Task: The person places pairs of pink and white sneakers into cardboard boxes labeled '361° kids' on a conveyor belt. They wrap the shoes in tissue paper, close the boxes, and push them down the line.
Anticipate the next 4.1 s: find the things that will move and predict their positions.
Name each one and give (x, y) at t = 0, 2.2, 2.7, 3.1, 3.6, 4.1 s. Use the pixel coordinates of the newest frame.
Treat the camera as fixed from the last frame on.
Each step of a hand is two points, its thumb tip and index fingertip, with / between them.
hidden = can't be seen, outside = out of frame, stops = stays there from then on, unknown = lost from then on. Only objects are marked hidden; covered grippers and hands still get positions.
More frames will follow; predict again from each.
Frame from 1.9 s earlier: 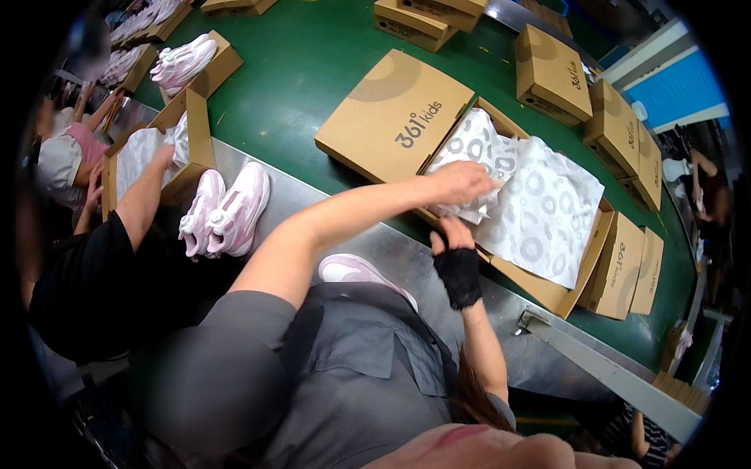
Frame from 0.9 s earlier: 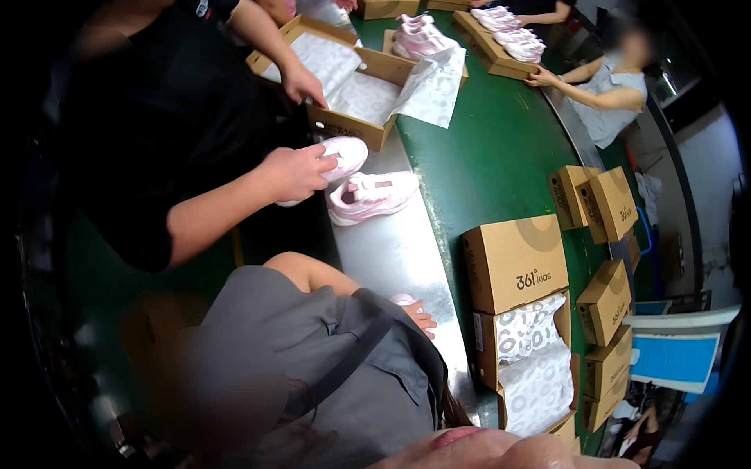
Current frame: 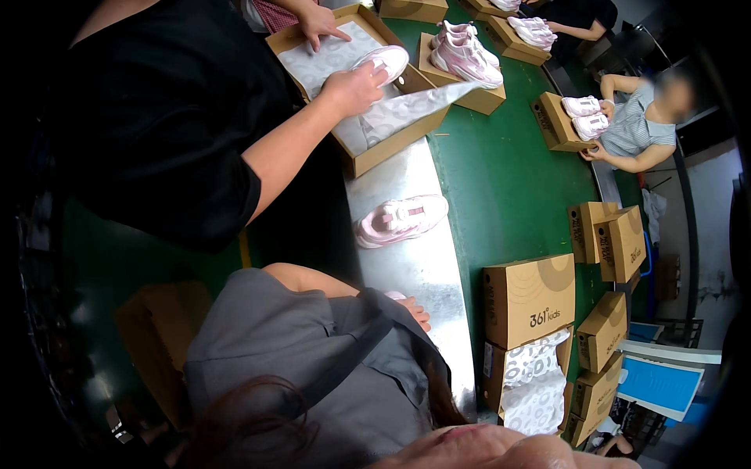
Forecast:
brown 361° kids shoebox: (528, 381) (547, 399) (529, 382) stops
brown 361° kids shoebox: (530, 298) (530, 298) (530, 298) (524, 268) (532, 292) (552, 420)
left hand: (416, 336)/(420, 329) (528, 387)/(527, 375) (502, 341)/(478, 348) (487, 270)/(476, 273) (513, 288)/(510, 274) (539, 405)/(551, 380)
right hand: (441, 354)/(456, 348) (500, 425)/(525, 419) (543, 353)/(555, 351) (545, 307)/(550, 309) (510, 339)/(506, 334) (519, 420)/(511, 412)

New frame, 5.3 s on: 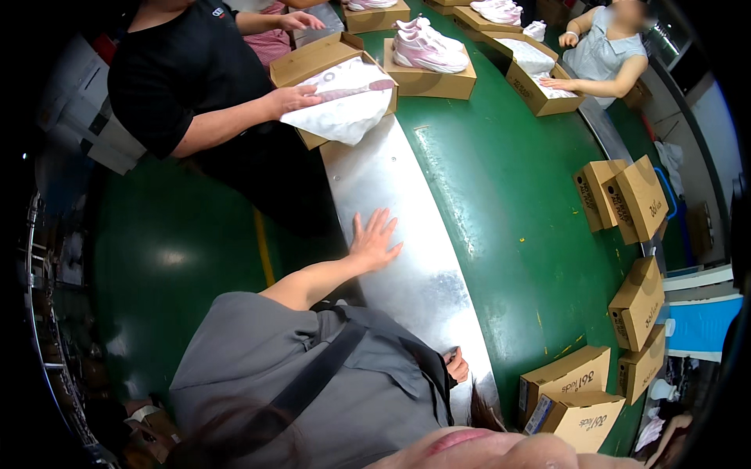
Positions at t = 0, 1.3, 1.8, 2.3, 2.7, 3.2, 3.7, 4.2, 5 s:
brown 361° kids shoebox: (429, 74) (429, 74) (432, 89) (490, 140) (519, 204) (519, 204) (519, 204) (522, 203) (515, 220)
pink and white sneaker: (428, 38) (428, 38) (428, 38) (428, 38) (428, 38) (536, 194) (354, 226) (344, 200) (344, 200)
pink and white sneaker: (432, 55) (432, 55) (432, 55) (432, 55) (432, 55) (566, 223) (372, 194) (375, 184) (375, 184)
right hand: (449, 356)/(459, 350) (433, 357)/(432, 362) (459, 341)/(455, 348) (446, 340)/(454, 340) (511, 283)/(532, 284) (518, 212)/(535, 209) (371, 259)/(370, 245) (478, 242)/(504, 225) (513, 311)/(532, 324)

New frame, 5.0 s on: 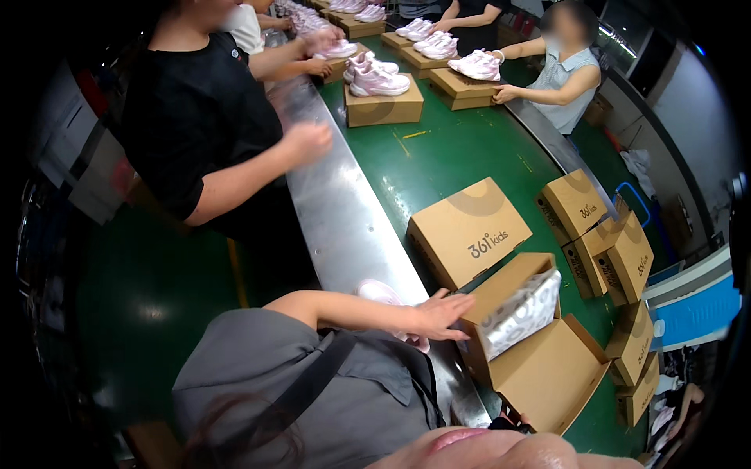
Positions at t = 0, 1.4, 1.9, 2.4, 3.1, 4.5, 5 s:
brown 361° kids shoebox: (526, 334) (517, 345) (517, 345) (528, 355) (523, 345) stops
pink and white sneaker: (369, 327) (369, 327) (369, 327) (369, 327) (369, 327) (374, 320) (520, 334)
white patterned tissue paper: (522, 313) (522, 313) (522, 309) (539, 325) (525, 348) (517, 318) (508, 282)
brown 361° kids shoebox: (469, 232) (469, 205) (472, 212) stops
left hand: (459, 337)/(477, 302) (447, 242)/(453, 221) (486, 319)/(494, 289) (557, 360)/(554, 351) (478, 318)/(483, 307) (480, 257)/(484, 252) (486, 252)/(490, 251)
right hand: (524, 401)/(540, 404) (513, 400)/(516, 395) (479, 385)/(478, 375) (473, 337)/(490, 323) (498, 404)/(509, 402) (390, 345)/(397, 342) (529, 362)/(518, 364)

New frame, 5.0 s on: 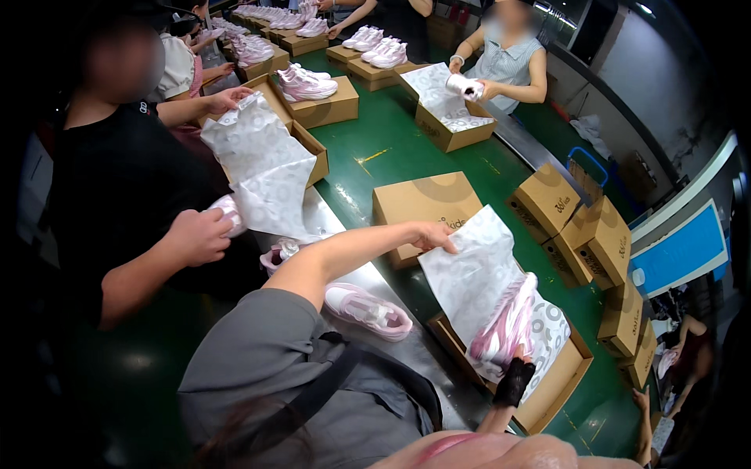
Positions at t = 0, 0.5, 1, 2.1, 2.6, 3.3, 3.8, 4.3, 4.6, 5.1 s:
pink and white sneaker: (505, 325) (466, 330) (455, 318) (455, 318) (455, 318) (455, 318) (455, 318) (455, 318) (455, 318) hidden
pink and white sneaker: (367, 311) (367, 311) (367, 311) (367, 311) (367, 311) (367, 311) (355, 301) (360, 300) (368, 296) (509, 278)
white patterned tissue paper: (483, 281) (491, 292) (472, 289) (493, 292) (497, 287) (476, 288) (481, 296) (489, 299) (505, 319) (531, 336)
left hand: (456, 253)/(460, 251) (504, 291)/(491, 296) (466, 305)/(468, 295) (473, 302)/(491, 293) (466, 303)/(485, 303) (355, 337)/(372, 286) (352, 320)/(362, 288) (354, 317)/(366, 285) (355, 309)/(363, 280) (522, 248)/(522, 264)
right hand: (520, 348)/(510, 352) (455, 336)/(463, 337) (490, 352)/(509, 341) (474, 337)/(482, 327) (528, 385)/(550, 383) (470, 328)/(478, 317) (494, 344)/(499, 340) (497, 336)/(510, 323) (540, 372)/(543, 372) (461, 339)/(466, 334)

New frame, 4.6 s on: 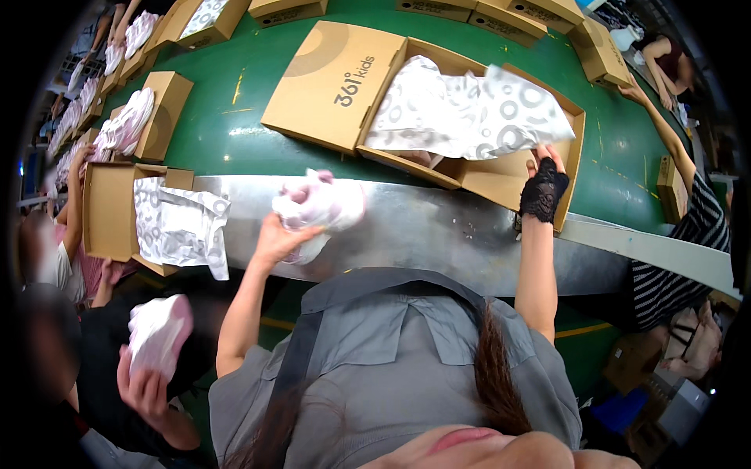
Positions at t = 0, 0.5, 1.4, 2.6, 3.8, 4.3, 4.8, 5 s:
brown 361° kids shoebox: (469, 127) (469, 127) (469, 127) (457, 93) (520, 115) (524, 120) stops
pink and white sneaker: (319, 208) (432, 75) (420, 90) hidden hidden hidden hidden hidden
white patterned tissue paper: (464, 114) (500, 119) (465, 127) hidden hidden hidden hidden hidden
brown 361° kids shoebox: (334, 84) (334, 84) (334, 84) (334, 84) (334, 84) (334, 83) (353, 100) (391, 73)
left hand: (319, 230)/(304, 198) (416, 40)/(432, 53) (421, 71)/(413, 82) (385, 112)/(384, 116) (472, 88)/(445, 60) (285, 106)/(278, 113) (289, 134)/(295, 134) (288, 93)/(298, 92)
right hand: (541, 147)/(544, 144) (428, 175)/(429, 166) (497, 128)/(506, 109) (474, 155)/(475, 127) (537, 147)/(553, 134) (382, 42)/(404, 22) (412, 106)/(414, 107) (454, 136)/(469, 124)

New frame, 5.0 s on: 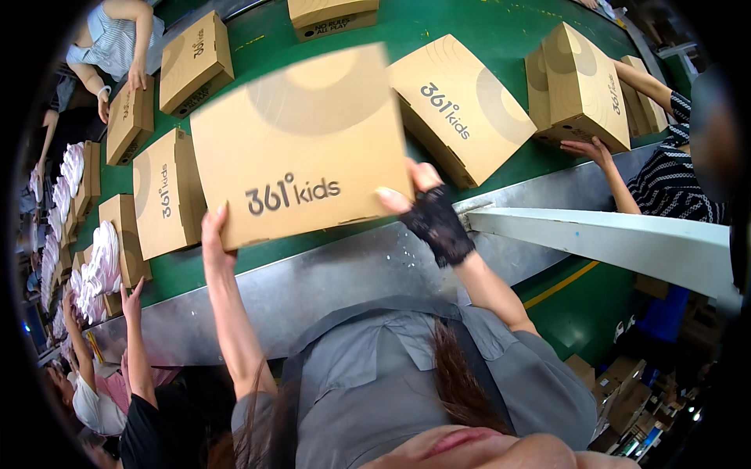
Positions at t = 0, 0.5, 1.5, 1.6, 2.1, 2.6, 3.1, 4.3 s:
brown 361° kids shoebox: (302, 147) (447, 96) (427, 117) stops
brown 361° kids shoebox: (168, 193) (168, 193) (234, 167) (285, 153) (333, 143) (329, 132) (285, 168) (285, 168)
brown 361° kids shoebox: (123, 240) (123, 240) (123, 240) (123, 240) (138, 245) (155, 215) (183, 237) (183, 237)
pink and white sneaker: (97, 258) (97, 258) (97, 258) (97, 258) (97, 258) (97, 258) (104, 349) (173, 370)
left hand: (222, 207)/(231, 194) (329, 151)/(314, 135) (255, 205)/(247, 212) (313, 202)/(292, 205) (150, 266)/(161, 268) (166, 254)/(161, 256) (151, 305)/(160, 304) (184, 371)/(171, 357)
right hand: (384, 194)/(397, 163) (463, 163)/(455, 173) (364, 250)/(364, 242) (354, 256)/(355, 248) (350, 262)/(350, 250) (275, 164)/(297, 141) (236, 275)/(237, 249) (194, 361)/(184, 343)

